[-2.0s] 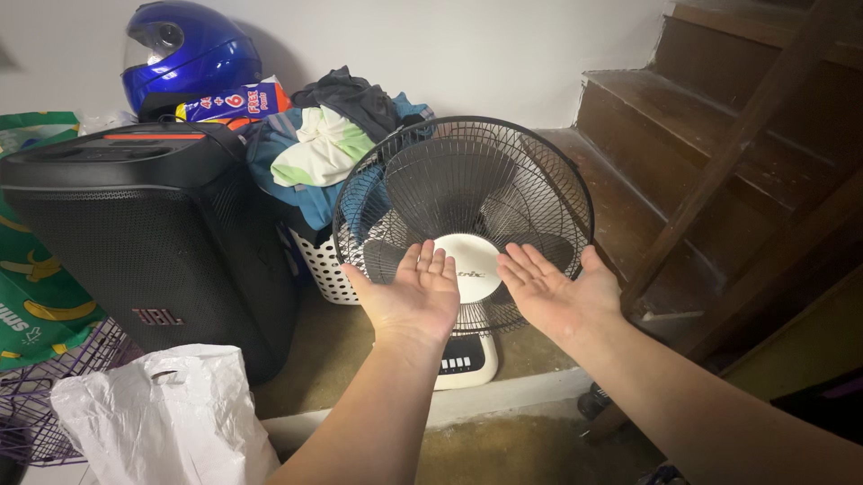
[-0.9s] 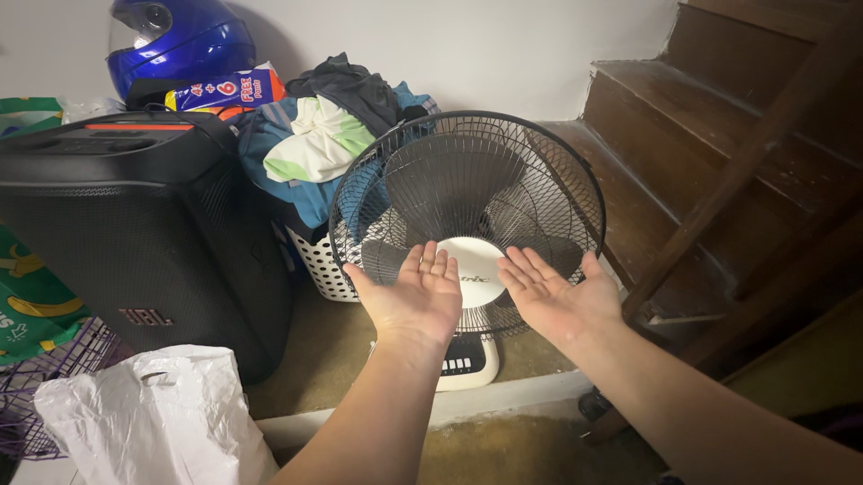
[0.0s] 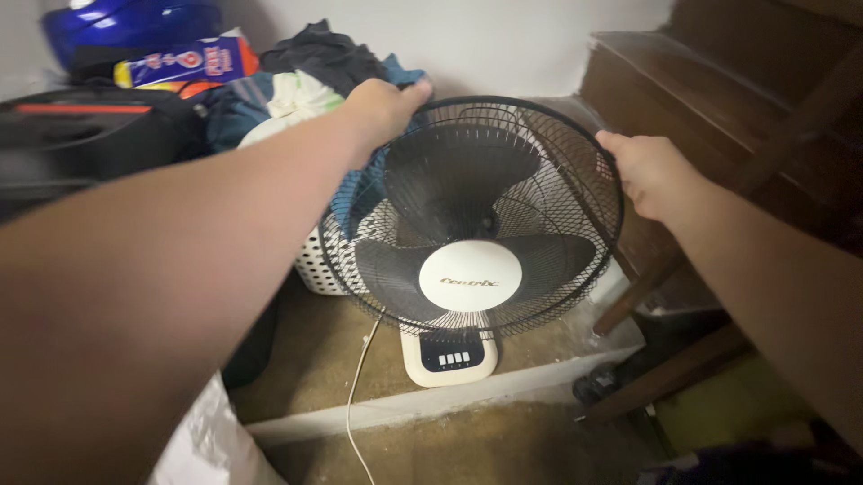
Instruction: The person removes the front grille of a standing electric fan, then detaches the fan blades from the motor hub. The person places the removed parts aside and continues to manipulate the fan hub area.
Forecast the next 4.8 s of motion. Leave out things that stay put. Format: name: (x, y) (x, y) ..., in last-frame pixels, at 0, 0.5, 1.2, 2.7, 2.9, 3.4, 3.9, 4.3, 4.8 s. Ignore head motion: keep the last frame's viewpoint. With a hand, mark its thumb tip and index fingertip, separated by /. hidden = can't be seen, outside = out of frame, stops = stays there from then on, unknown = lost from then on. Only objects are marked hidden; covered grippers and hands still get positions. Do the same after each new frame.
front wire grille with white center badge: (472, 232) (481, 229) (485, 236) (478, 233) (479, 234) (483, 225) (489, 226) stops
left hand: (425, 87)/(408, 111) (432, 91)/(396, 118) (426, 109)/(398, 139) (397, 115)/(364, 133) (398, 117)/(359, 134) (327, 162)/(335, 189) (330, 262)/(346, 269) (333, 261)/(348, 274) (342, 257)/(356, 264)
right hand: (603, 133)/(598, 150) (599, 132)/(601, 147) (591, 137)/(592, 142) (590, 133)/(586, 145) (590, 134)/(583, 145) (622, 133)/(611, 161) (616, 254)/(610, 255) (597, 264)/(584, 271) (587, 279)/(578, 287)

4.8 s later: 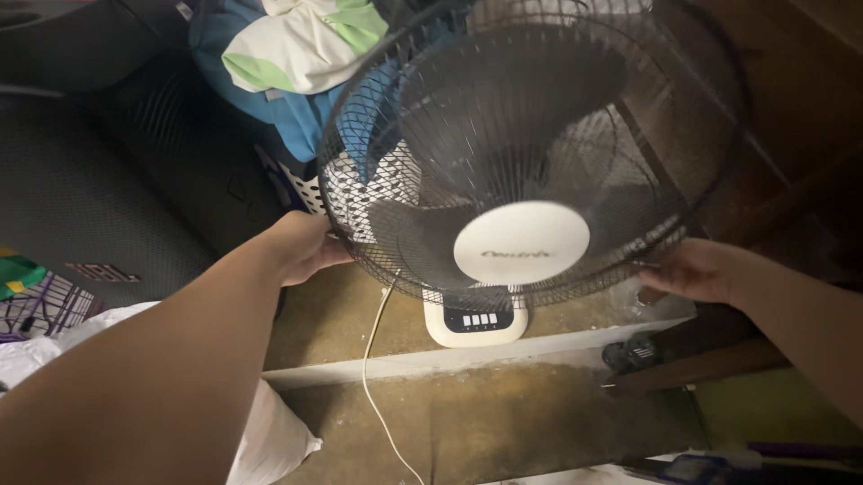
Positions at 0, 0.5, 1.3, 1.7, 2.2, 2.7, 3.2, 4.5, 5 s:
front wire grille with white center badge: (529, 167) (524, 170) (530, 167) (540, 163) (533, 171) (536, 178) (556, 208) (570, 238) (503, 333)
left hand: (340, 212)/(359, 219) (326, 215)/(341, 229) (334, 202)/(375, 207) (337, 201)/(367, 206) (335, 211)/(363, 221) (330, 211)/(371, 225) (334, 250)/(362, 254) (334, 243)/(352, 247) (237, 408)/(272, 421)
right hand: (648, 244)/(634, 253) (654, 238)/(636, 252) (643, 242)/(641, 246) (652, 243)/(647, 243) (665, 250)/(652, 251) (662, 249)/(633, 261) (688, 280)/(662, 281) (667, 289)/(633, 289) (627, 297)/(602, 303)

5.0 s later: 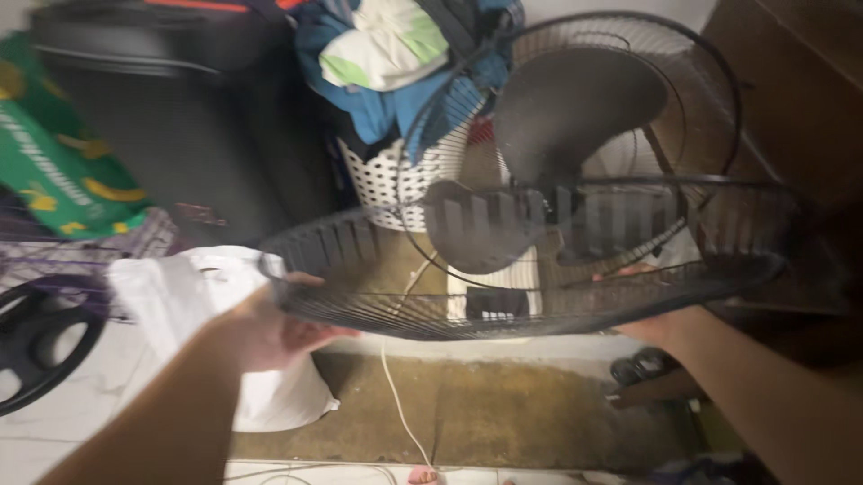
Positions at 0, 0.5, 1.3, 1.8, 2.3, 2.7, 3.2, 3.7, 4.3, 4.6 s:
front wire grille with white center badge: (519, 263) (516, 457) (534, 165) outside outside outside stops
black three-blade fan propeller: (547, 186) (547, 186) (547, 186) (547, 186) (547, 186) (565, 189) (572, 187) (565, 186) stops
round black blade lock nut: (554, 201) (554, 201) (554, 201) (554, 201) (554, 201) (554, 201) (554, 201) (572, 189) (570, 180) (563, 185)
left hand: (314, 284)/(335, 303) (276, 422)/(322, 388) outside (394, 143)/(329, 108) (481, 206)/(426, 159) (454, 161)/(434, 113) (476, 172)/(462, 150) (457, 169)/(466, 167) (452, 146)/(459, 147) (455, 145)/(464, 144)
right hand: (626, 272)/(604, 276) (692, 400)/(633, 404) outside/(822, 183) outside outside outside/(493, 9) (596, 172)/(600, 208) (599, 175)/(590, 197) (549, 173)/(586, 163) (576, 198)/(572, 196)

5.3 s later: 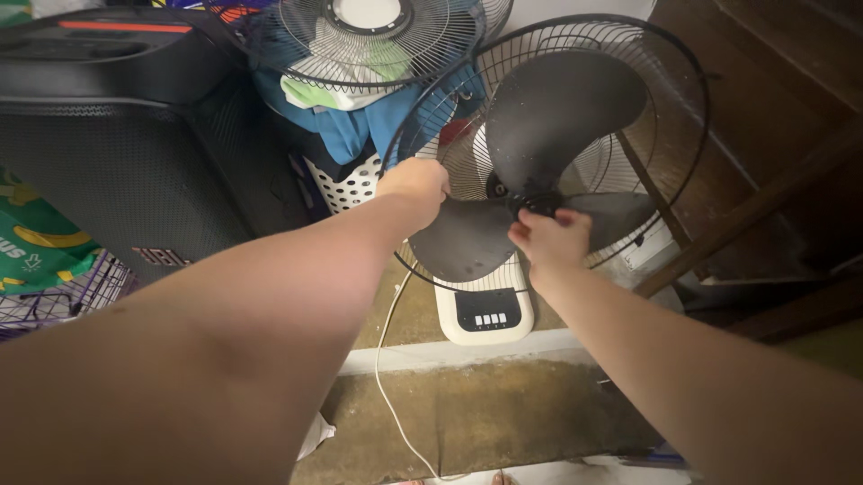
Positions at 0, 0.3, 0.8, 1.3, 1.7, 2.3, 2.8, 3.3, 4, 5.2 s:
front wire grille with white center badge: (368, 19) (368, 19) (368, 19) (368, 19) (368, 19) (368, 19) (368, 19) (368, 19) (370, 2) outside
left hand: (433, 195)/(443, 193) (435, 189)/(440, 186) (441, 184)/(444, 181) (436, 181)/(441, 179) (440, 183)/(443, 181) (437, 183)/(442, 182) (436, 184)/(441, 185) (436, 186)/(443, 186) (351, 63)/(344, 85) (402, 21)/(396, 17)
right hand: (526, 215)/(552, 213) (569, 205)/(545, 226) (558, 219)/(541, 221) (541, 206)/(538, 218) (550, 216)/(542, 229) (534, 222)/(537, 239) (552, 201)/(537, 216) (542, 212)/(549, 226) (570, 197)/(548, 201) (539, 203)/(532, 209)

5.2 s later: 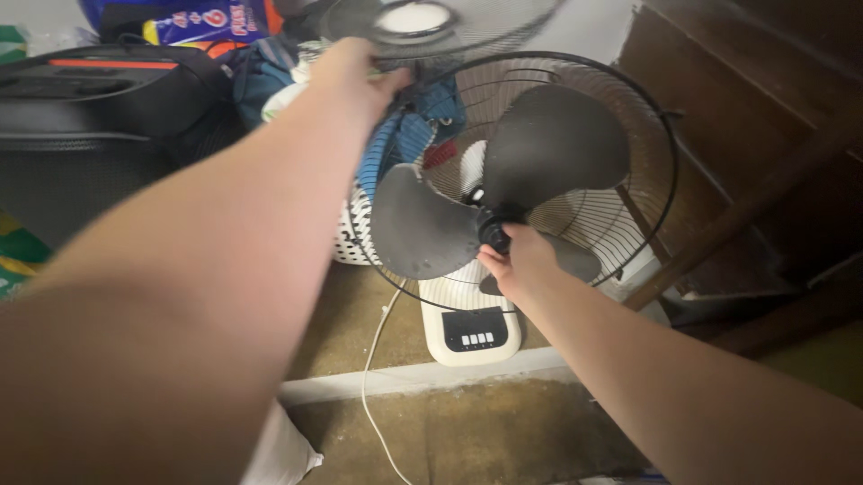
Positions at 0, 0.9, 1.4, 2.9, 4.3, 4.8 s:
front wire grille with white center badge: (415, 22) (346, 30) (322, 38) (337, 31) stops
round black blade lock nut: (499, 236) (492, 250) (510, 235) hidden (337, 94) (337, 94)
left hand: (371, 52)/(368, 47) (309, 90)/(307, 86) (281, 100)/(293, 96) (473, 131)/(470, 63) (464, 138)/(440, 75) (461, 80)/(492, 64)
right hand: (506, 224)/(501, 229) (506, 241)/(488, 248) (512, 230)/(486, 227) (503, 209)/(501, 236) (481, 204)/(536, 212) (491, 207)/(554, 216)

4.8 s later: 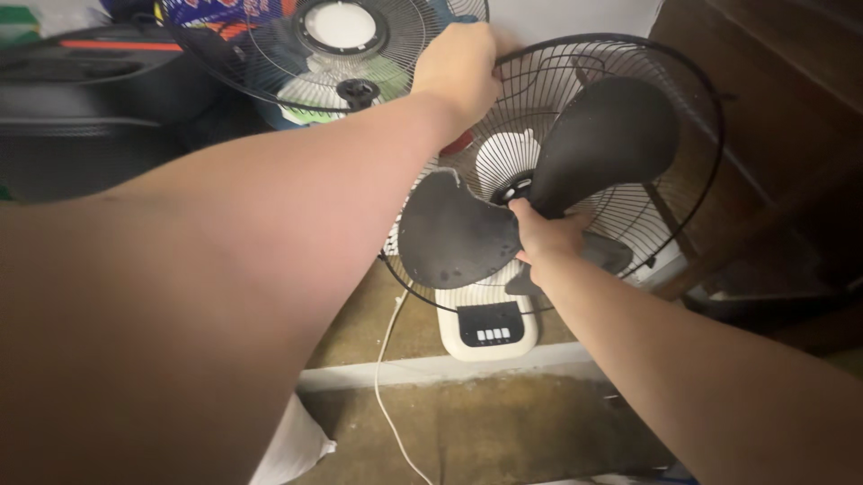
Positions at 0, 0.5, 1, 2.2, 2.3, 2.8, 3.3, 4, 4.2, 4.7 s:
black three-blade fan propeller: (538, 220) (537, 224) (542, 217) (548, 217) (550, 219) (550, 223) (559, 219) (566, 209) (558, 211) (551, 214)
white fan body with black rear guard: (519, 221) (516, 225) (522, 223) (525, 210) (527, 211) (525, 214) (530, 213) (532, 207) (527, 208) (525, 217)
left hand: (487, 75)/(519, 57) (481, 78)/(515, 57) (508, 174)/(523, 166) (551, 200)/(584, 191) (549, 203)/(581, 192) (543, 209)/(582, 195) (550, 205)/(580, 192) (553, 198)/(588, 187) (548, 199)/(567, 192) (547, 205)/(566, 192)
right hand: (514, 206)/(579, 214) (514, 205)/(574, 214) (518, 199)/(571, 214) (519, 206)/(566, 222) (522, 213)/(561, 231) (519, 201)/(587, 213) (529, 215)/(565, 231) (535, 200)/(566, 216) (530, 202)/(579, 216) (519, 196)/(597, 197)

